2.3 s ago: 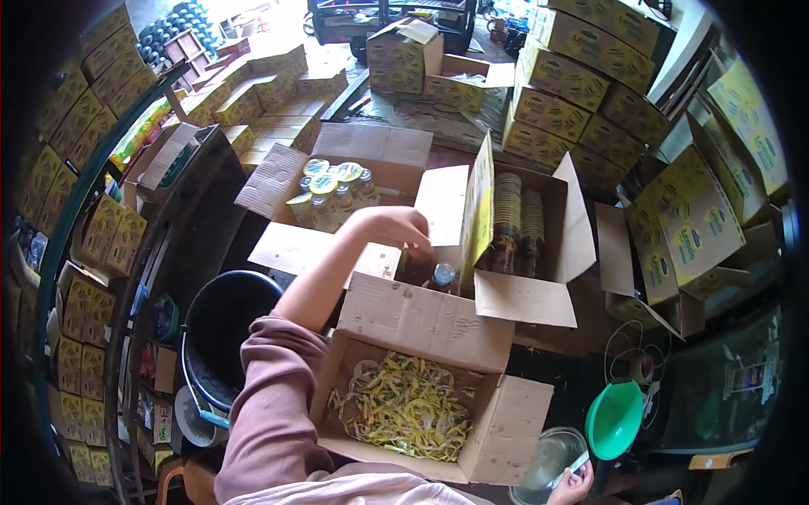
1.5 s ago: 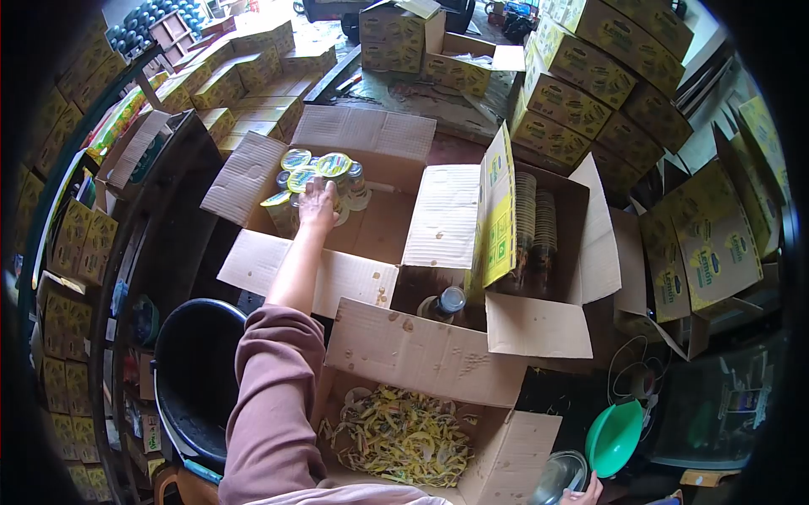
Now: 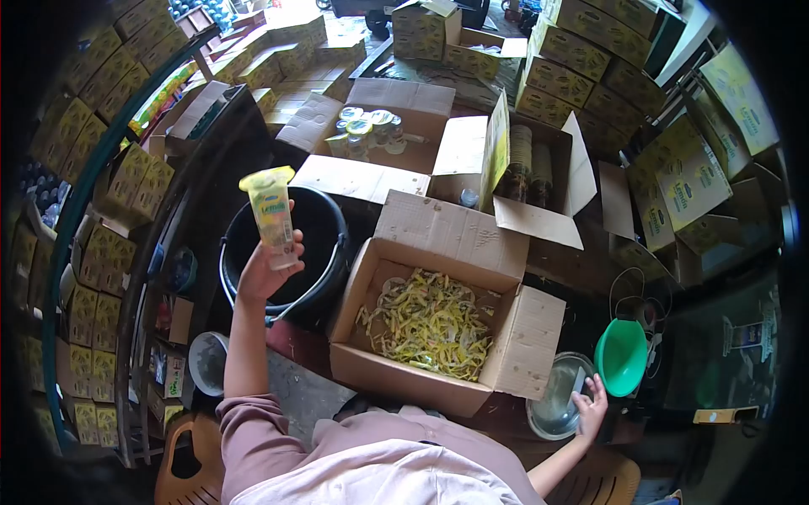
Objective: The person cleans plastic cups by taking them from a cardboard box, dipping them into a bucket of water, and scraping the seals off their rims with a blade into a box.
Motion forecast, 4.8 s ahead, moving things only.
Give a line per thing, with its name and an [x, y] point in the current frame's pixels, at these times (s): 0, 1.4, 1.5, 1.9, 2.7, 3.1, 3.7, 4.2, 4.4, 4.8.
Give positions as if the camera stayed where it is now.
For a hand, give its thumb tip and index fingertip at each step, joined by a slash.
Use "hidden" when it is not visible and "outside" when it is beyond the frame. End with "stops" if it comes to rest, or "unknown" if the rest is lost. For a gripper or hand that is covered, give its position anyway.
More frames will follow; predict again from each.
clear plastic cup with yellow rim: [273, 217] [270, 252] [268, 250] [259, 251] [271, 254] [274, 256] [271, 252] [279, 259] stops
flat metal blade: [578, 385] [294, 239] [294, 242] [275, 239] [257, 244] [261, 247] [281, 253] [267, 256] [270, 256] [274, 256]
round yellow printed cup seal: [267, 178] [267, 237] [264, 236] [258, 248] [271, 253] [274, 255] [272, 249] [280, 257] stops
left hand: [264, 241]/[287, 212] [281, 263]/[271, 236] [280, 262]/[273, 238] [281, 257]/[261, 236] [291, 264]/[271, 235] [294, 266]/[275, 237] [291, 263]/[265, 236] [293, 274]/[280, 241] stops
right hand: [572, 398]/[595, 376] [293, 255]/[297, 225] [294, 256]/[298, 227] [283, 249]/[278, 233] [273, 253]/[260, 242] [280, 258]/[264, 246] [306, 264]/[289, 255] [290, 262]/[270, 257] stops

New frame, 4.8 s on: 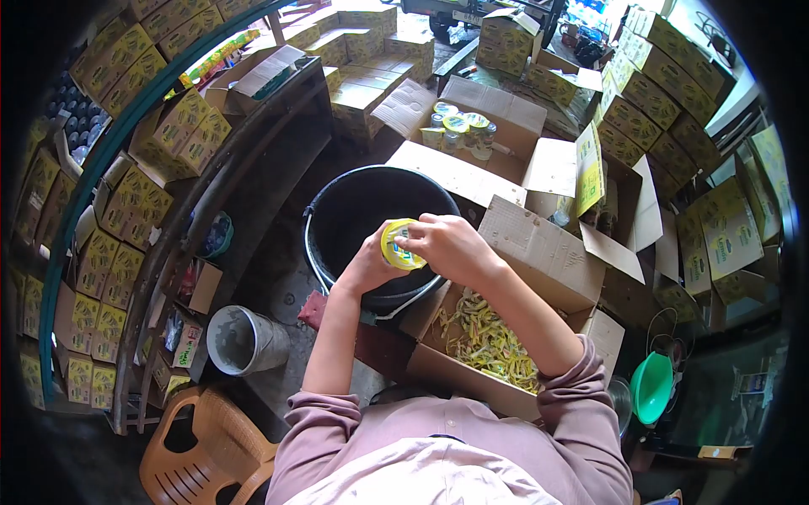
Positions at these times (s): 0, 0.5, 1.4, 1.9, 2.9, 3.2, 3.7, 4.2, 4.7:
clear plastic cup with yellow rim: [399, 245] [401, 244] [385, 243] [373, 238] [371, 236] [371, 235] [357, 209] [371, 224] [378, 243]
flat metal blade: [405, 239] [406, 239] [558, 351] [600, 387] [599, 403] [611, 405] [633, 407] [621, 420] [631, 417]
round yellow printed cup seal: [401, 244] [402, 243] [402, 237] [392, 246] [391, 241] [391, 240] [386, 214] [384, 225] [385, 246]
left hand: [414, 265]/[409, 225] [416, 265]/[410, 227] [394, 255]/[394, 219] [373, 243]/[388, 228] unknown
right hand: [421, 252]/[400, 241] [426, 253]/[410, 246] [558, 358]/[564, 346] [598, 394]/[607, 382] [597, 400]/[598, 399] [597, 401]/[600, 397] [629, 404]/[638, 399] [624, 416]/[627, 415] [631, 418]/[645, 411]

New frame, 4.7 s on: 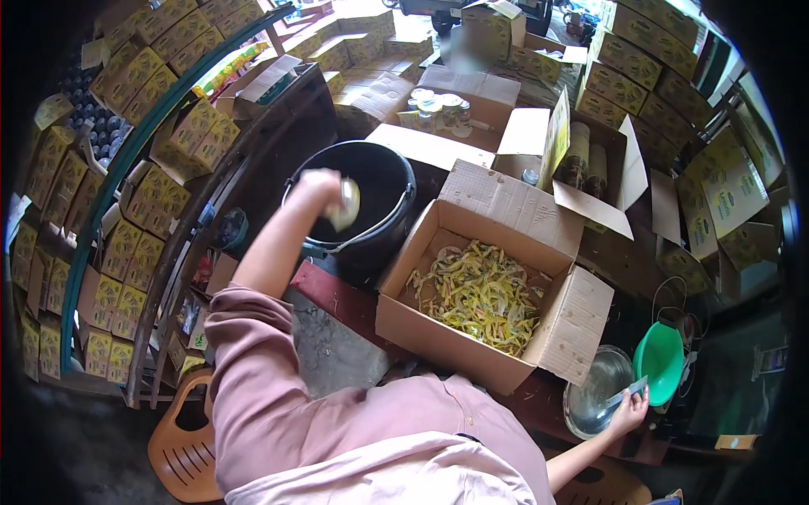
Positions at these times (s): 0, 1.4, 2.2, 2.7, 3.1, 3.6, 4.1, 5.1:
clear plastic cup with yellow rim: [339, 201] [327, 215] [363, 173] [511, 263] [512, 276] [506, 267] [505, 272] [499, 262]
flat metal blade: [628, 391] [635, 387] [634, 381] [592, 294] [539, 277] [526, 271] [527, 275] [530, 262]
round yellow printed cup seal: [345, 203] [333, 218] [377, 158] [519, 260] [521, 274] [513, 264] [514, 268] [509, 257]
left hand: [344, 212]/[332, 188] [334, 232]/[312, 221] [377, 172]/[352, 156] [514, 290]/[515, 252] [507, 298]/[515, 252] [506, 293]/[507, 249] [507, 300]/[506, 261] [501, 291]/[509, 251]
right hand: [628, 392]/[645, 385] [632, 390]/[641, 387] [632, 385]/[635, 380] [591, 299]/[597, 289] [563, 294]/[558, 281] [550, 289]/[551, 267] [548, 285]/[553, 250] [555, 272]/[560, 235]

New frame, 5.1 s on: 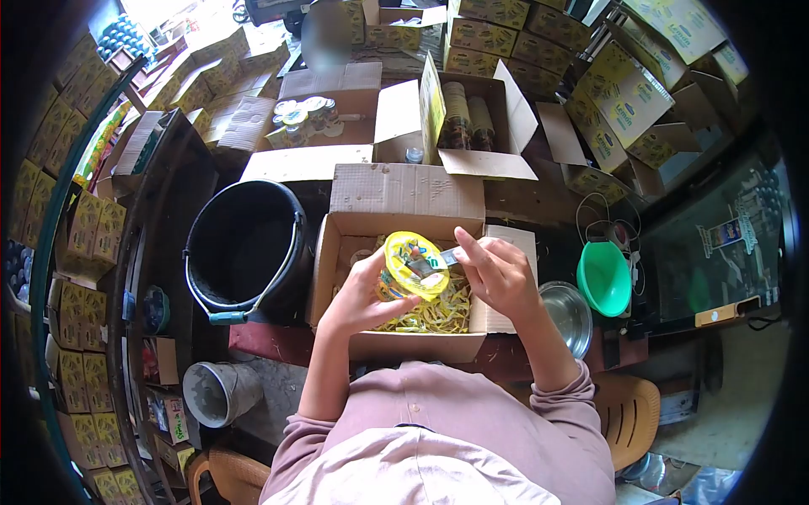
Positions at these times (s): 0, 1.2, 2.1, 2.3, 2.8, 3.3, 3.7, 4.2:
clear plastic cup with yellow rim: [408, 270] [407, 290] [404, 252] [407, 256] [408, 254] [404, 253] [408, 257] [414, 267]
flat metal blade: [439, 261] [434, 261] [436, 238] [438, 237] [431, 239] [424, 237] [425, 240] [439, 242]
round yellow printed cup seal: [416, 263] [416, 271] [406, 245] [412, 247] [412, 247] [410, 245] [413, 252] [421, 261]
left hand: [420, 299]/[414, 255] [402, 311]/[428, 287] [422, 268]/[397, 233] [424, 275]/[403, 239] [418, 284]/[410, 247] [413, 288]/[418, 244] [415, 288]/[417, 248] [416, 311]/[432, 277]
right hand: [467, 258]/[460, 227] [442, 270]/[433, 238] [451, 244]/[441, 215] [450, 246]/[440, 214] [444, 250]/[433, 217] [447, 236]/[435, 213] [447, 245]/[436, 212] [446, 259]/[435, 228]

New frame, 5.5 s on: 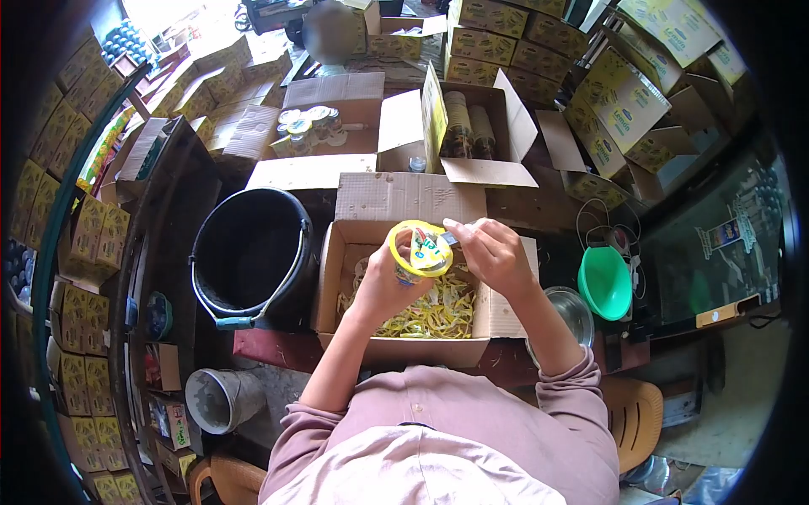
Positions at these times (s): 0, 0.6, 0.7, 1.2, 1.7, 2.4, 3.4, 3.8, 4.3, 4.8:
clear plastic cup with yellow rim: [416, 255] [424, 263] [427, 275] [412, 294] [397, 268] [387, 268] [378, 272] [378, 262] [378, 265] [359, 263]
flat metal blade: [449, 237] [450, 244] [454, 238] [446, 240] [461, 230] [463, 260] [418, 266] [410, 252] [409, 249] [400, 255]
round yellow printed cup seal: [425, 249] [431, 257] [434, 266] [427, 269] [443, 212] hidden hidden hidden hidden hidden
left hand: [430, 276]/[418, 233] [432, 296]/[435, 258] [432, 307]/[440, 266] [411, 324]/[440, 302] [403, 302]/[408, 261] [395, 295]/[379, 243] [400, 298]/[369, 251] [400, 283]/[363, 243] [400, 289]/[369, 249] [389, 290]/[354, 242]
right hand: [460, 244]/[452, 220] [453, 258]/[443, 234] [450, 259]/[441, 237] [443, 269]/[432, 251] [476, 241]/[462, 226] [466, 274]/[469, 264] [418, 276]/[423, 268] [412, 265]/[412, 253] [410, 264]/[411, 251] [402, 271]/[404, 262]

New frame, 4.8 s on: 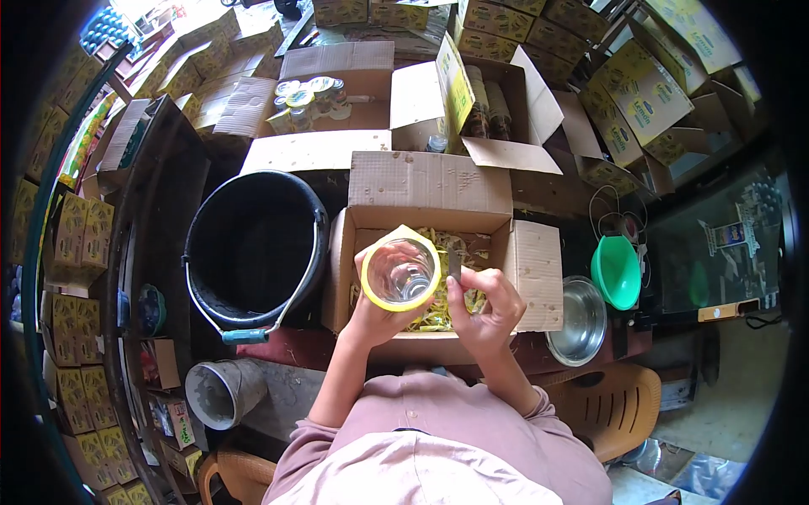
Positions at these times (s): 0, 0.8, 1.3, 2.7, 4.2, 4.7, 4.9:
clear plastic cup with yellow rim: [401, 270] [413, 282] [419, 291] [413, 280] [415, 285] [420, 289] [426, 294]
flat metal blade: [454, 264] [451, 264] [450, 257] [457, 289] [462, 282] [463, 281] [467, 276]
left hand: [435, 301]/[395, 246] [434, 312]/[405, 255] [435, 326]/[423, 263] [438, 314]/[411, 255] [431, 319]/[413, 259] [429, 322]/[424, 270] [434, 327]/[425, 267]
right hand: [455, 281]/[460, 273] [452, 283]/[457, 274] [460, 280]/[462, 266] [455, 301]/[477, 282] [461, 294]/[485, 274] [461, 292]/[483, 269] [463, 289]/[488, 263]

